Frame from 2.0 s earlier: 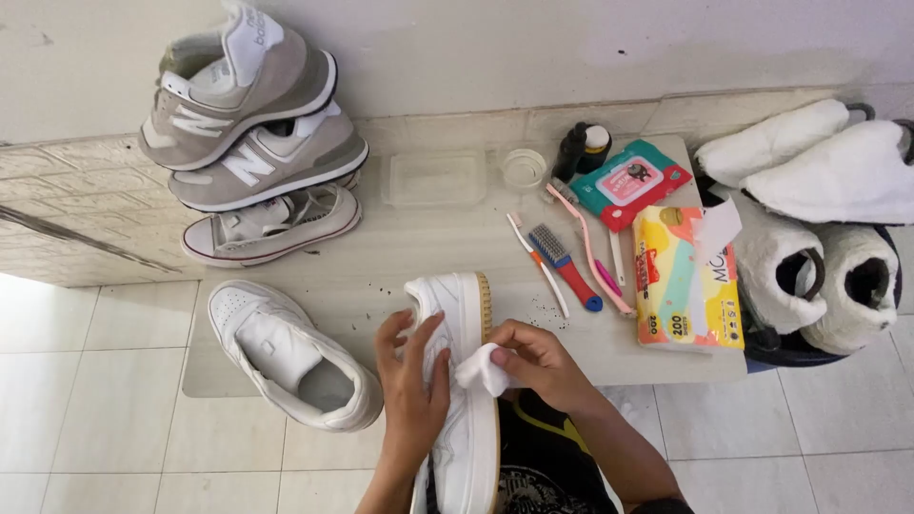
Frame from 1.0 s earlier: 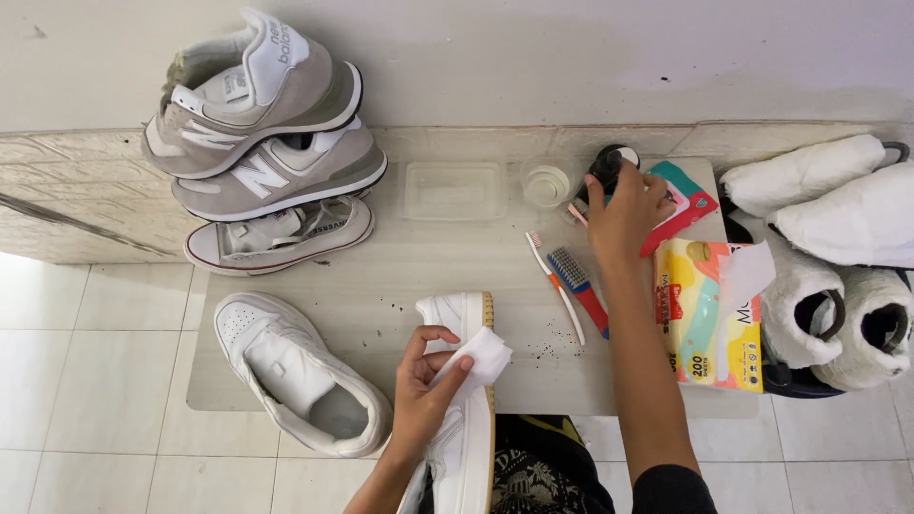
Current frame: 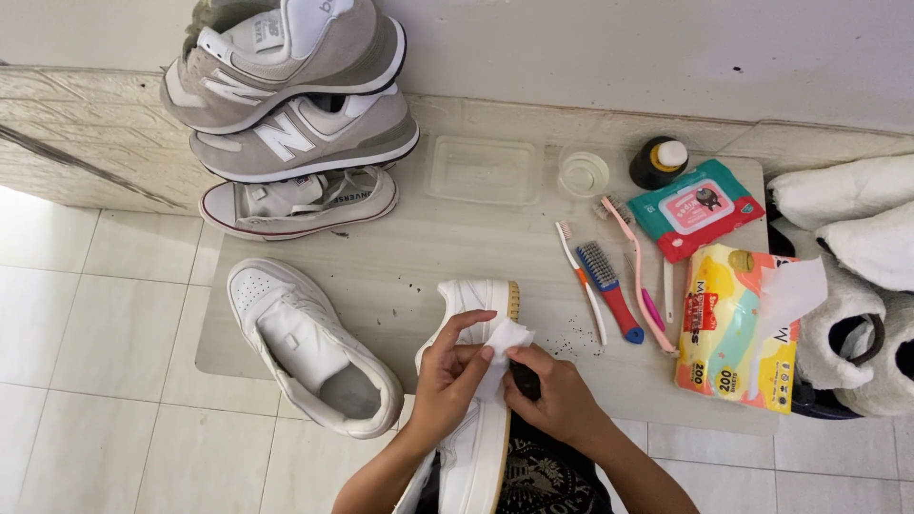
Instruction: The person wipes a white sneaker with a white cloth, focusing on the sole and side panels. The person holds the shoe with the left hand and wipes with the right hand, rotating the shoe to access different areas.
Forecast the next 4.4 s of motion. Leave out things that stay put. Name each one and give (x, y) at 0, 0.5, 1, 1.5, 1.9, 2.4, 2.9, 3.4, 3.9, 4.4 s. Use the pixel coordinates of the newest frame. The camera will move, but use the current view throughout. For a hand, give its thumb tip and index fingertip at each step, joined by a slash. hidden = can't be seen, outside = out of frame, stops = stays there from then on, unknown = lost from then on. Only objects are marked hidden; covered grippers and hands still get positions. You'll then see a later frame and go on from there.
small white cloth: (503, 346) (504, 345) (505, 345) (505, 347) (502, 348) (504, 352) (507, 361) (509, 373) (520, 375) (526, 355)
slim black spray bottle: (526, 378) (526, 378) (527, 379) (523, 381) (615, 312) (633, 220) (623, 218) (541, 252) stops
left hand: (488, 348)/(495, 318) (490, 348)/(496, 319) (489, 347)/(495, 317) (485, 348)/(492, 317) (480, 348)/(487, 316) (508, 368)/(507, 333) (511, 380)/(519, 343) (516, 387)/(523, 343) (495, 366)/(512, 370) (502, 361)/(502, 369)
right hand: (506, 382)/(511, 350) (507, 378)/(516, 352) (507, 378)/(514, 355) (505, 378)/(512, 359) (619, 308)/(656, 284) (622, 220)/(666, 201) (607, 215)/(664, 182) (523, 375)/(532, 366) (520, 379)/(511, 374) (519, 358)/(511, 364)

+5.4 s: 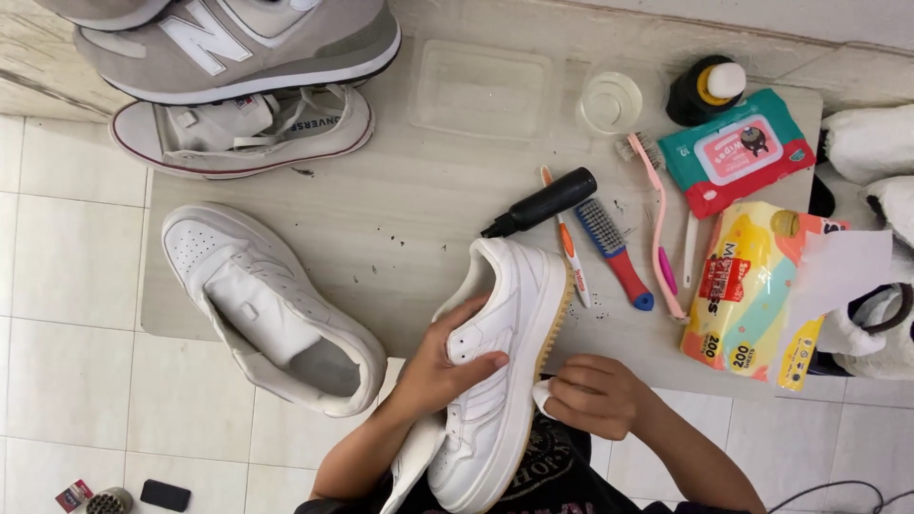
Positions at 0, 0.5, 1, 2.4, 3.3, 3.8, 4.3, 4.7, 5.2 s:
white sneaker with gum sole: (497, 371) (497, 367) (493, 365) (489, 358) (494, 352) (488, 358) (480, 363) (483, 375) (482, 392)
small white cloth: (543, 395) (544, 373) (540, 388) (582, 331) (529, 371) (524, 400) (515, 446) (526, 468) (543, 471)
left hand: (507, 355)/(500, 297) (506, 344)/(502, 291) (500, 341)/(494, 292) (492, 338)/(483, 279) (493, 328)/(489, 277) (489, 335)/(481, 285) (485, 340)/(478, 288) (486, 376)/(450, 285) (492, 457)/(468, 366)
right hand: (546, 395)/(551, 399) (549, 371)/(556, 375) (542, 385)/(549, 388) (572, 330)/(566, 337) (534, 367)/(538, 370) (524, 418)/(527, 399) (519, 455)/(521, 449) (523, 471)/(533, 465) (534, 476)/(551, 476)

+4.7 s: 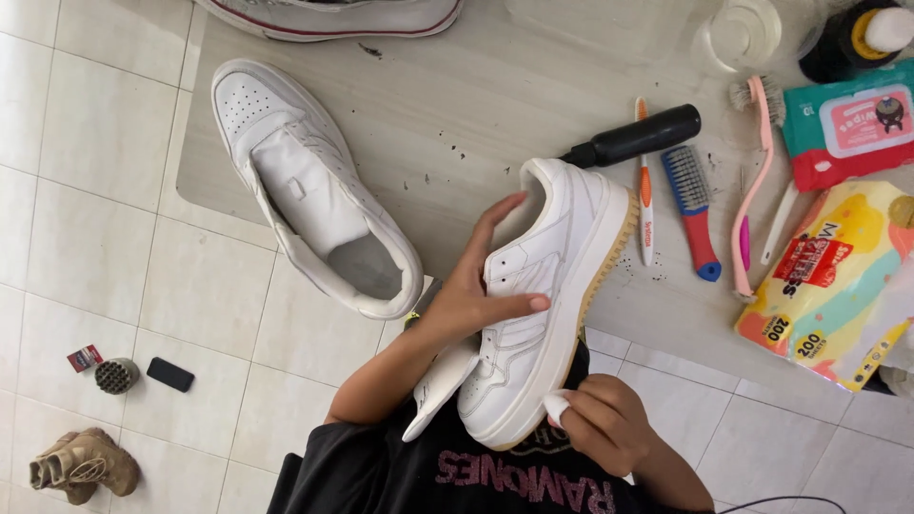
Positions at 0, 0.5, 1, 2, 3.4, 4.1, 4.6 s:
white sneaker with gum sole: (541, 300) (534, 320) (557, 327) stops
small white cloth: (556, 407) (570, 415) (569, 414) (561, 420) (557, 413) (559, 408) (544, 423)
left hand: (547, 300)/(521, 197) (532, 386)/(525, 288) (553, 387)/(566, 311) (549, 386)/(563, 316) (543, 388)/(561, 320) (544, 391)/(561, 323) (543, 392)/(561, 328)
right hand: (552, 409)/(564, 406) (560, 417)/(578, 420) (568, 414)/(573, 416) (568, 420)/(569, 423) (562, 419)/(562, 416) (561, 412)/(561, 408) (553, 434)/(548, 426)

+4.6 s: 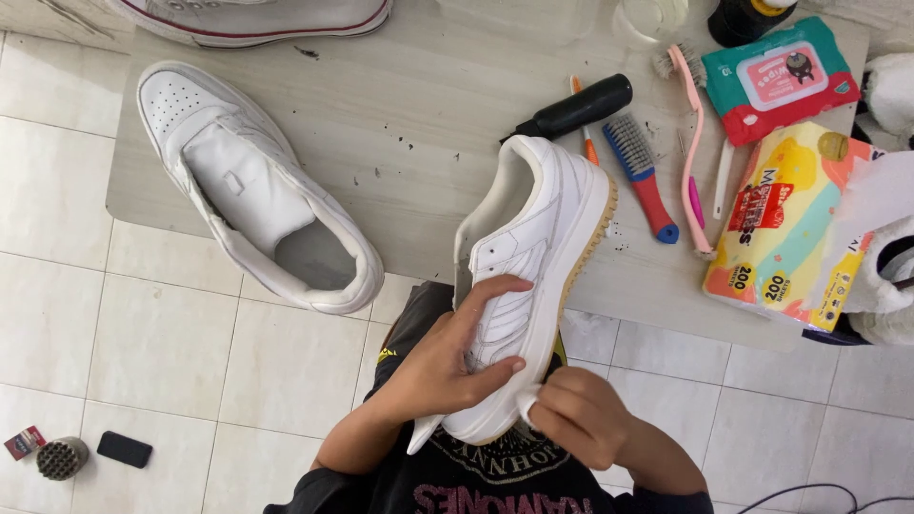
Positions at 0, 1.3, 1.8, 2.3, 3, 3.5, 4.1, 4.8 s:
small white cloth: (528, 405) hidden hidden hidden (537, 386) (545, 372) (542, 371) (525, 394)
left hand: (518, 360)/(528, 288) (523, 355)/(525, 277) (523, 357)/(524, 277) (520, 353)/(519, 276) (515, 341)/(519, 268) (519, 338)/(525, 262) (523, 343)/(530, 268) (521, 343)/(531, 269)

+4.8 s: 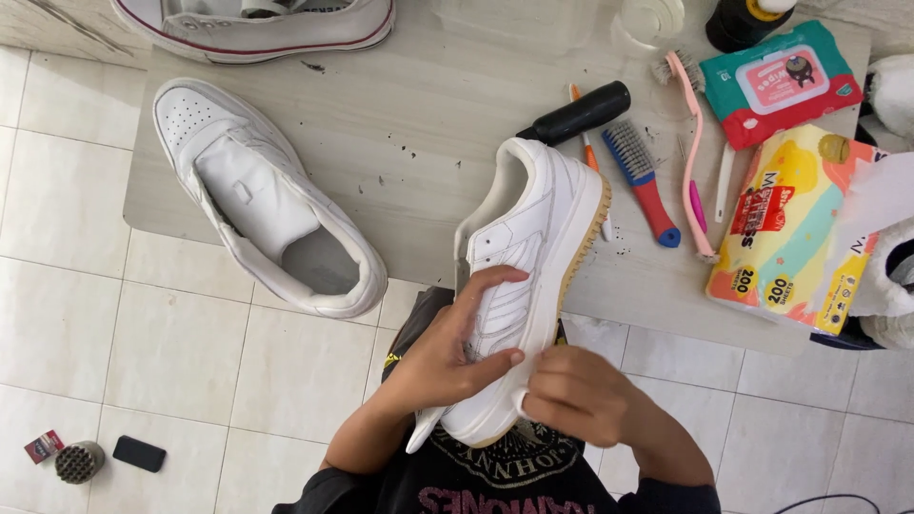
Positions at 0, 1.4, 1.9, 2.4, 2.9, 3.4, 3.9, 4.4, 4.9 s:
small white cloth: (521, 401) (547, 404) (545, 428) (547, 443) (551, 437) (550, 439) (543, 447) (539, 448) (533, 454)
left hand: (515, 351)/(524, 278) (509, 329)/(518, 267) (521, 356)/(526, 270) (538, 364)/(537, 281) (539, 360)/(541, 287) stops
right hand: (531, 400)/(532, 399) (560, 396)/(556, 405) (528, 438)/(542, 421) (553, 439)/(551, 445) (552, 436)/(557, 439) (553, 433)/(556, 440) (549, 448)/(550, 452) (546, 449)/(545, 453) (544, 458)/(537, 462)

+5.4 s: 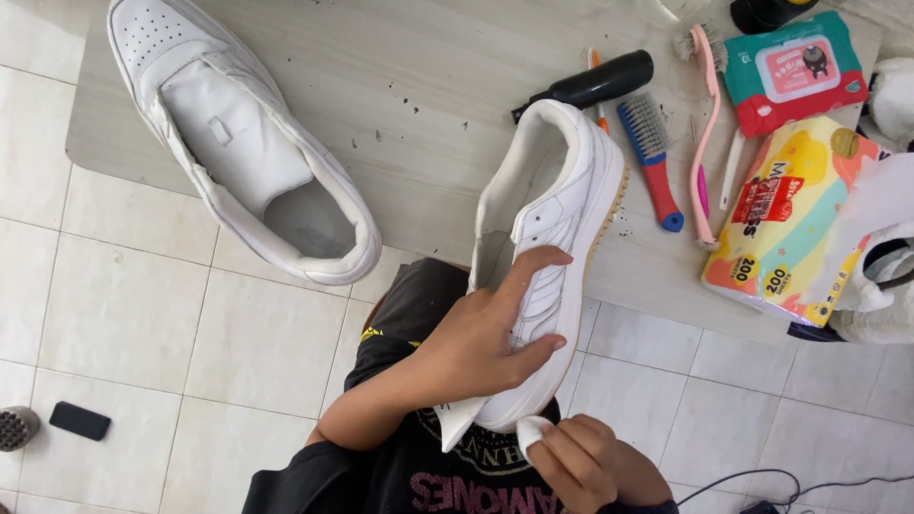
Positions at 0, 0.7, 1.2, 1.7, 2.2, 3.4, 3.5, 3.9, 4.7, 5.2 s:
white sneaker with gum sole: (543, 264) (541, 264) (540, 264) (541, 266) (544, 300) (540, 306) (538, 303) (547, 304) stops
small white cloth: (531, 434) (514, 444) (512, 443) (569, 414) (585, 344) (571, 304) (570, 299) (583, 302) (591, 308) (583, 303)
slim black spray bottle: (591, 84) (591, 84) (591, 84) (591, 84) (591, 84) (674, 50) (751, 157) (650, 379) (624, 340) (613, 330)
left hand: (555, 340)/(562, 265) (554, 341)/(562, 265) (553, 341)/(563, 266) (554, 340)/(566, 272) (567, 335)/(598, 297) (563, 324)/(568, 329) (562, 322)/(566, 326) (575, 329)/(576, 334) (586, 333)/(585, 342) (585, 335)/(547, 353)
right hand: (538, 425)/(534, 437) (523, 446)/(517, 449) (524, 437)/(516, 451) (573, 422)/(583, 418) (594, 355)/(566, 343) (669, 92)/(715, 11) (718, 172)/(815, 98) (678, 368)/(652, 298) (592, 349)/(592, 319) (587, 340)/(583, 314)

